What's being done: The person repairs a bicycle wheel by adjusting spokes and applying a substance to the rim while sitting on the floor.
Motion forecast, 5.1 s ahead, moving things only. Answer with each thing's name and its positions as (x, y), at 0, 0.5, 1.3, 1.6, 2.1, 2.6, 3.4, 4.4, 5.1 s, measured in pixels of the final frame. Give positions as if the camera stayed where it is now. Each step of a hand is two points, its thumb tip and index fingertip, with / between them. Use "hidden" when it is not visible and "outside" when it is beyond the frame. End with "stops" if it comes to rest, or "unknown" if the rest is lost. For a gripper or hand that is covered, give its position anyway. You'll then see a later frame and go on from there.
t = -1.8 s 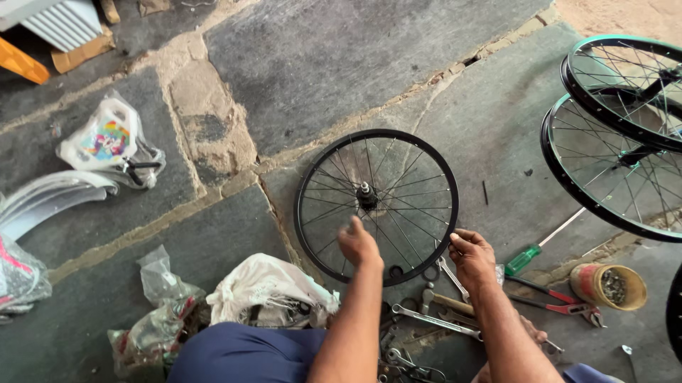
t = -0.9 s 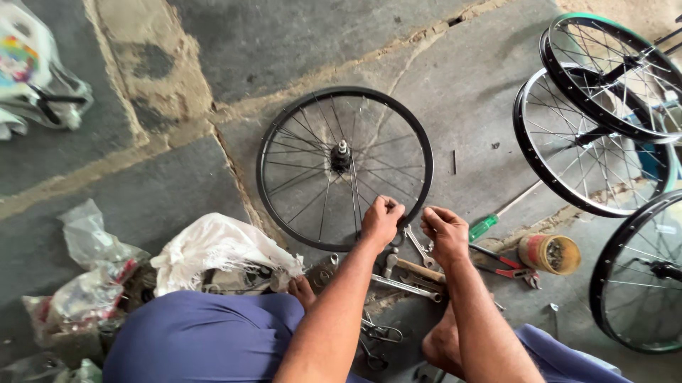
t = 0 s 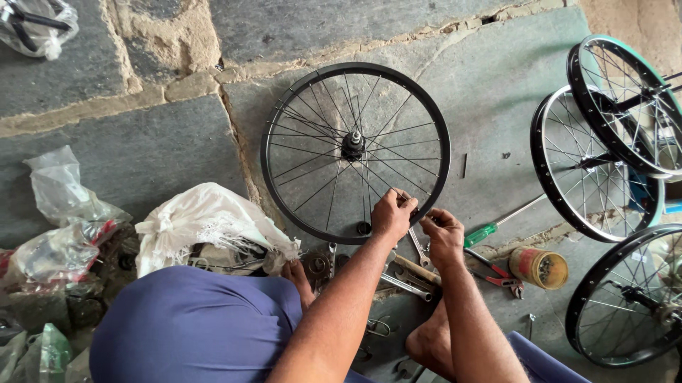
left hand: (416, 199)/(407, 201) (417, 206)/(418, 205) (412, 208)/(414, 206) (417, 208)/(416, 207) (418, 209)/(415, 209) (419, 203)/(417, 205) (424, 204)/(417, 207) (430, 202)/(419, 205) (393, 211)/(386, 210)
right hand: (421, 217)/(423, 212) (424, 215)/(424, 209) (424, 218)/(425, 210) (423, 219)/(424, 210) (426, 216)/(425, 209) (426, 216)/(427, 208) stops

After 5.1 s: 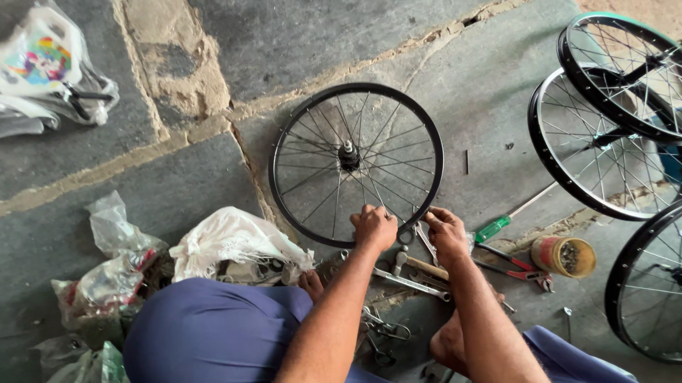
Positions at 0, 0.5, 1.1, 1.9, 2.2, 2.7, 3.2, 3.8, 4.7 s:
black spoked bicycle wheel: (356, 165) (348, 156) (347, 156) (343, 157) (343, 157) (346, 157) (346, 163) stops
left hand: (390, 213)/(385, 212) (404, 200)/(399, 201) (403, 199)/(397, 200) (400, 198)/(394, 200) (399, 199)/(393, 200) (401, 199)/(394, 200) (403, 205)/(392, 199) (404, 204)/(394, 196) (405, 199)/(395, 191)
right hand: (428, 214)/(424, 210) (419, 217)/(422, 215) (412, 216)/(414, 211) (406, 218)/(409, 213) (408, 216)/(410, 212) (409, 219)/(411, 214) (406, 220)/(410, 213) (407, 216)/(410, 210) (407, 209)/(412, 201)

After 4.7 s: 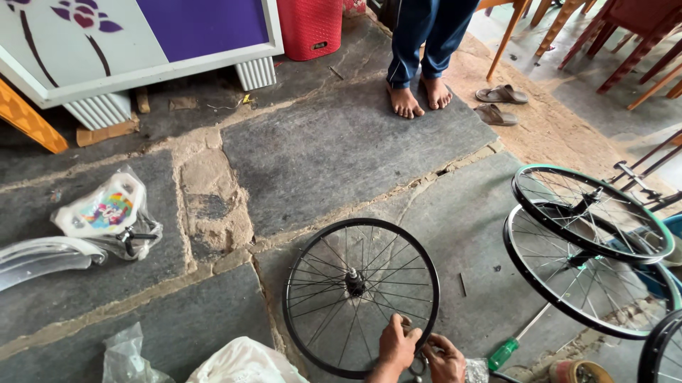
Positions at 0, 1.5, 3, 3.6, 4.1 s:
black spoked bicycle wheel: (360, 298) (360, 298) (362, 302) (360, 309) (348, 309)
left hand: (418, 329)/(407, 322) (375, 305)/(365, 296) (327, 305)/(318, 311) (395, 333)/(395, 338) (400, 346)/(394, 347)
right hand: (421, 340)/(426, 332) (412, 338)/(424, 328) (418, 340)/(433, 331) (413, 353)/(422, 338) (444, 350)/(438, 348)

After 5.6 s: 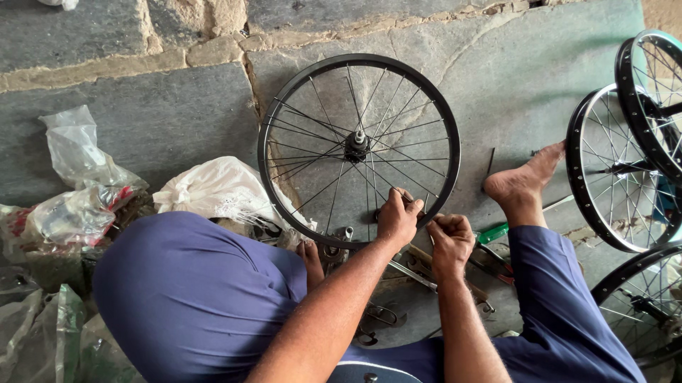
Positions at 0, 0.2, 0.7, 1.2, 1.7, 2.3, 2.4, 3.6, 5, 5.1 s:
black spoked bicycle wheel: (359, 151) (357, 151) (358, 155) (362, 146) (361, 126) (368, 147) (370, 150) (366, 163) (365, 155) (361, 152)
left hand: (420, 200)/(407, 198) (420, 200)/(406, 199) (424, 208)/(423, 205) (422, 201)/(416, 200) (437, 173)/(433, 174) (421, 197)/(415, 194) (423, 200)/(422, 192) (421, 208)/(412, 211) (414, 211)/(396, 212) (408, 212)/(394, 212)
right hand: (431, 221)/(442, 222) (429, 221)/(440, 221) (424, 222)/(427, 212) (422, 214)/(427, 207) (548, 145)/(597, 129) (438, 202)/(447, 194) (431, 206)/(437, 201) (425, 226)/(430, 215) (442, 240)/(437, 237) (441, 242)/(439, 236)

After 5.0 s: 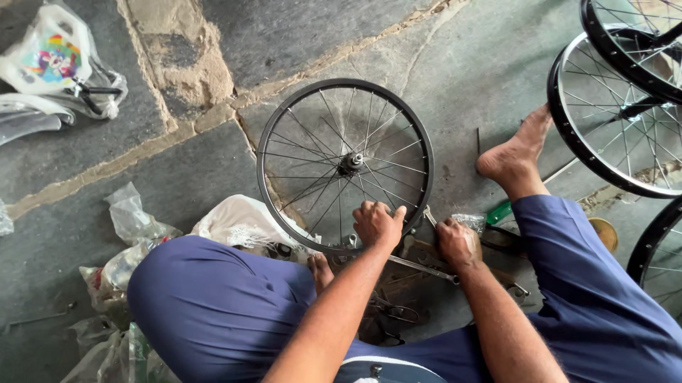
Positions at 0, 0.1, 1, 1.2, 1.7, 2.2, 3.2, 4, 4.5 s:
left hand: (403, 211)/(386, 214) (400, 212)/(387, 214) (390, 209)/(384, 205) (404, 208)/(400, 208) (407, 209)/(399, 202) stops
right hand: (444, 234)/(440, 232) (444, 237)/(441, 231) (442, 230)/(442, 224) (438, 218)/(437, 210) (417, 225)/(424, 223) (417, 226)/(426, 226) (416, 228)/(419, 222) stops

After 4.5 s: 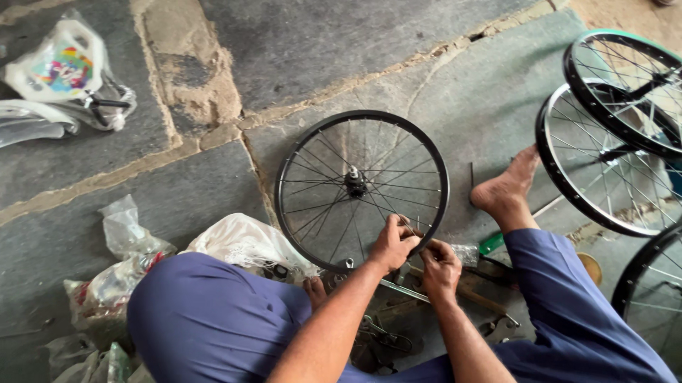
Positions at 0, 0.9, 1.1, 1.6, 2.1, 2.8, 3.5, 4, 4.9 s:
left hand: (418, 237)/(407, 222) (419, 234)/(426, 223) (420, 233)/(425, 221) (420, 232)/(425, 220) (419, 232)/(425, 221) (418, 231)/(423, 225) (412, 225)/(414, 227) (412, 226)/(413, 227) (413, 231)/(420, 221)

